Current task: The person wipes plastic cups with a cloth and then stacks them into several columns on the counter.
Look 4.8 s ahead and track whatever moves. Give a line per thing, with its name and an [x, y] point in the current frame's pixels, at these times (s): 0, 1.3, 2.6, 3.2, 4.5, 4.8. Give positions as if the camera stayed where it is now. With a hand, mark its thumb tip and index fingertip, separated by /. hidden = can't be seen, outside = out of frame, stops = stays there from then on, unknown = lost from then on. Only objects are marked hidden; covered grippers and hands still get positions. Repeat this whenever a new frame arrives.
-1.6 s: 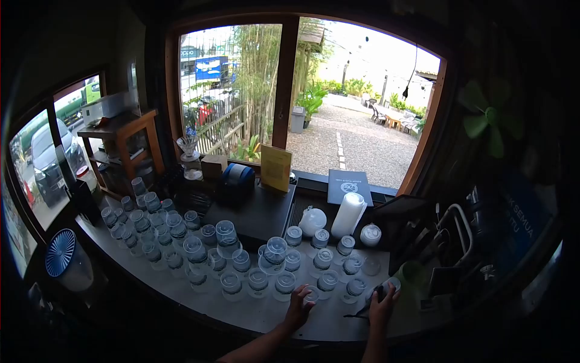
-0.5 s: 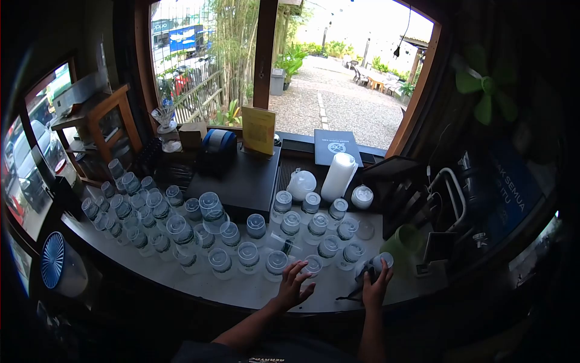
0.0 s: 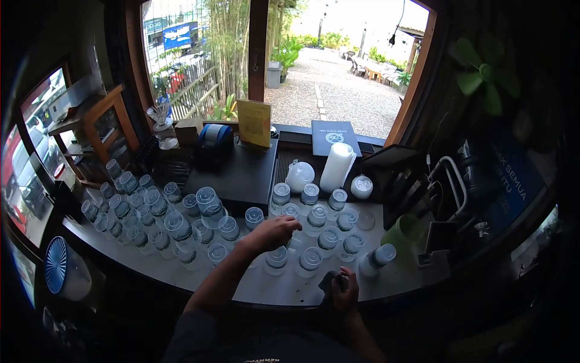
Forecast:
dark grey cloth: [332, 285] [342, 284] [398, 290] [326, 276] [299, 276] [307, 282]
clear plastic cup: [383, 255] [383, 255] [393, 226] [312, 266] [282, 286] [285, 288]
left hand: [288, 236]/[298, 228] [304, 244]/[307, 217] [393, 239]/[401, 207] [318, 276]/[308, 248] [296, 300]/[276, 268] [296, 302]/[287, 273]
right hand: [334, 281]/[342, 270] [357, 281]/[361, 276] [414, 294]/[412, 284] [329, 284]/[329, 261] [298, 280]/[292, 266] [304, 277]/[299, 267]

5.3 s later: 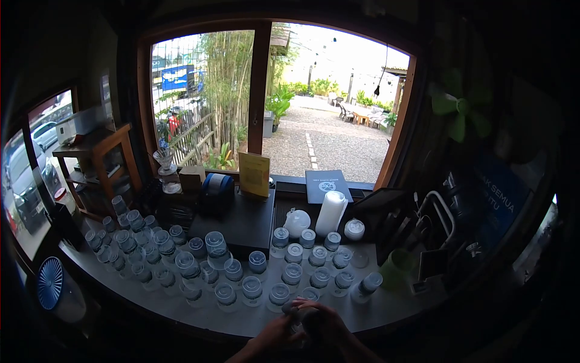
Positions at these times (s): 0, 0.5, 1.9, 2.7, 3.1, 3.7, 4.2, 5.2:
dark grey cloth: [306, 318] [315, 315] [428, 282] [426, 279] [363, 300] [320, 314] [312, 301] [289, 320]
clear plastic cup: [295, 328] [303, 322] hidden hidden hidden [306, 321] [297, 321] [280, 322]
left hand: [303, 333]/[302, 310] [309, 319]/[303, 302] [427, 286]/[421, 274] [424, 290]/[418, 274] [345, 301]/[346, 297] [312, 325]/[313, 308] [305, 310]/[301, 293] [287, 331]/[289, 323]
right hand: [302, 327]/[300, 309] [317, 311]/[313, 302] [425, 274]/[429, 264] [428, 269]/[419, 265] [362, 295]/[357, 291] [319, 308]/[312, 295] [313, 300]/[312, 287] [285, 317]/[278, 309]

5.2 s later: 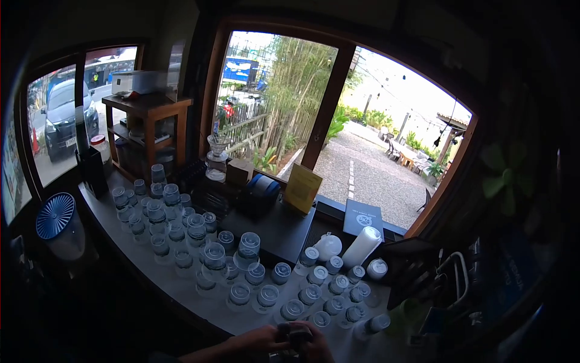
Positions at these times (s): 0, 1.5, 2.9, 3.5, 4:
dark grey cloth: [297, 337] [309, 334] [377, 347] [403, 350] [386, 344]
clear plastic cup: [285, 336] [275, 327] [321, 275] stops
clear plastic cup: [378, 324] [378, 324] [378, 324] [393, 316] [385, 321]
left hand: [292, 347]/[294, 339] [282, 336]/[273, 313] [334, 347]/[334, 336] [396, 323]/[400, 302] [385, 329]/[383, 301]
right hand: [294, 333]/[290, 324] [311, 336]/[314, 330] [390, 350]/[388, 345] [412, 352]/[411, 348] [400, 329]/[400, 314]

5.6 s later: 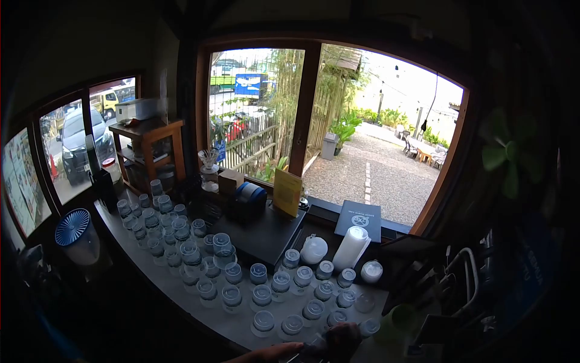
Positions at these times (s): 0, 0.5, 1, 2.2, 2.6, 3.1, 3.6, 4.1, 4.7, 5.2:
dark grey cloth: [339, 340] [349, 321] [351, 319] [346, 328] [360, 333] [343, 342] [297, 329] [256, 318] [278, 328] [328, 327]
clear plastic cup: [316, 345] [339, 340] [339, 339] [333, 325] [342, 342] [319, 351] [289, 315] [245, 302] [264, 319] [311, 329]
left hand: [294, 350]/[304, 347] [343, 349]/[336, 334] [340, 347]/[330, 333] [329, 340]/[327, 322] [330, 355]/[334, 332] [305, 357]/[317, 338] [274, 326]/[278, 305] [245, 321]/[242, 301] [259, 333]/[255, 315] [308, 346]/[300, 323]
right hand: [323, 335]/[333, 326] [342, 336]/[345, 328] [339, 337]/[337, 328] [340, 328]/[336, 328] [333, 329]/[326, 330] [319, 332]/[310, 335] [288, 340]/[288, 332] [263, 333]/[258, 324] [272, 341]/[270, 321] [319, 339]/[311, 326]

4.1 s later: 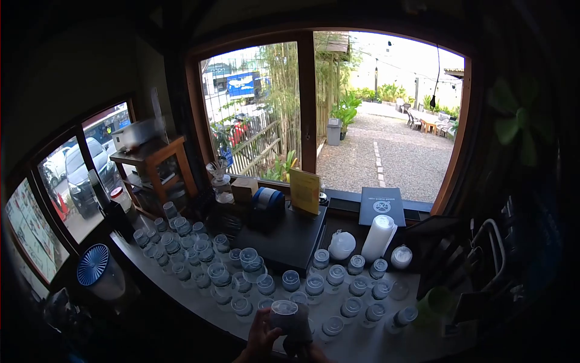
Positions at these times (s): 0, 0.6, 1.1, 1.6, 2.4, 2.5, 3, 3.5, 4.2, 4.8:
dark grey cloth: [297, 329] [321, 334] [370, 324] [417, 326] [468, 332] [468, 331] [473, 321] [432, 325] [328, 330] [295, 329]
clear plastic cup: [284, 315] [305, 327] [352, 330] [378, 345] [374, 337] [374, 336] stops
clear plastic cup: [406, 317] [406, 317] [406, 317] [406, 317] [406, 317] [406, 317] [420, 304] [433, 318] [317, 342] [281, 334]
left hand: [289, 335]/[283, 317] [303, 344]/[295, 326] [353, 347]/[342, 326] [386, 355]/[382, 327] [407, 332]/[415, 308] [410, 327]/[422, 304] [418, 314]/[430, 291] [427, 333]/[436, 300] [320, 351]/[303, 323] [282, 346]/[265, 316]
right hand: [307, 343]/[300, 334] [317, 348]/[311, 329] [363, 339]/[353, 326] [418, 339]/[419, 330] [466, 342]/[468, 339] [467, 341]/[470, 339] [475, 330]/[478, 325] [441, 325]/[444, 309] [319, 362]/[325, 325] [291, 354]/[293, 320]

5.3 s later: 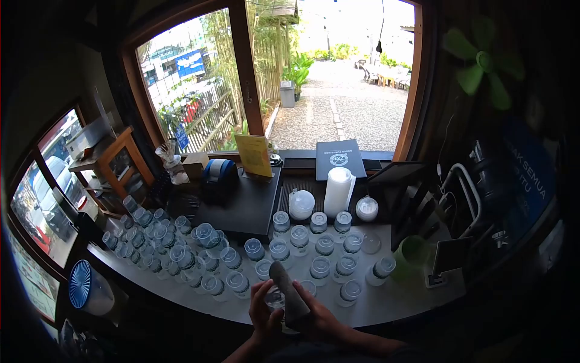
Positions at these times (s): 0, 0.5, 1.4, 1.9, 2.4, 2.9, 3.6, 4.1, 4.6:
dark grey cloth: [290, 293] [354, 291] [388, 285] [392, 280] [369, 301] [370, 292] [445, 274] [450, 276] [452, 277]
clear plastic cup: [349, 292] [349, 292] hidden hidden hidden hidden [366, 284] [369, 284] [372, 284]
clear plastic cup: [275, 298] [343, 277] [387, 285] [385, 282] [362, 274] stops
clear plastic cup: [383, 268] [383, 268] [383, 268] [383, 268] [383, 268] [383, 268] [383, 268] [383, 268] [387, 246]
left hand: [283, 310]/[269, 280] [343, 288]/[329, 270] [385, 297]/[377, 273] [379, 304]/[371, 275] [368, 316]/[361, 284] [360, 308]/[349, 285] [370, 294]/[365, 277] [395, 273]/[395, 248] [391, 258]/[395, 235]
right hand: [290, 321]/[295, 282] [348, 312]/[362, 278] [381, 296]/[384, 270] [387, 286]/[387, 269] [358, 308]/[362, 297] [362, 296]/[369, 286] [450, 272]/[446, 266] [458, 272]/[449, 266] [460, 272]/[451, 267]

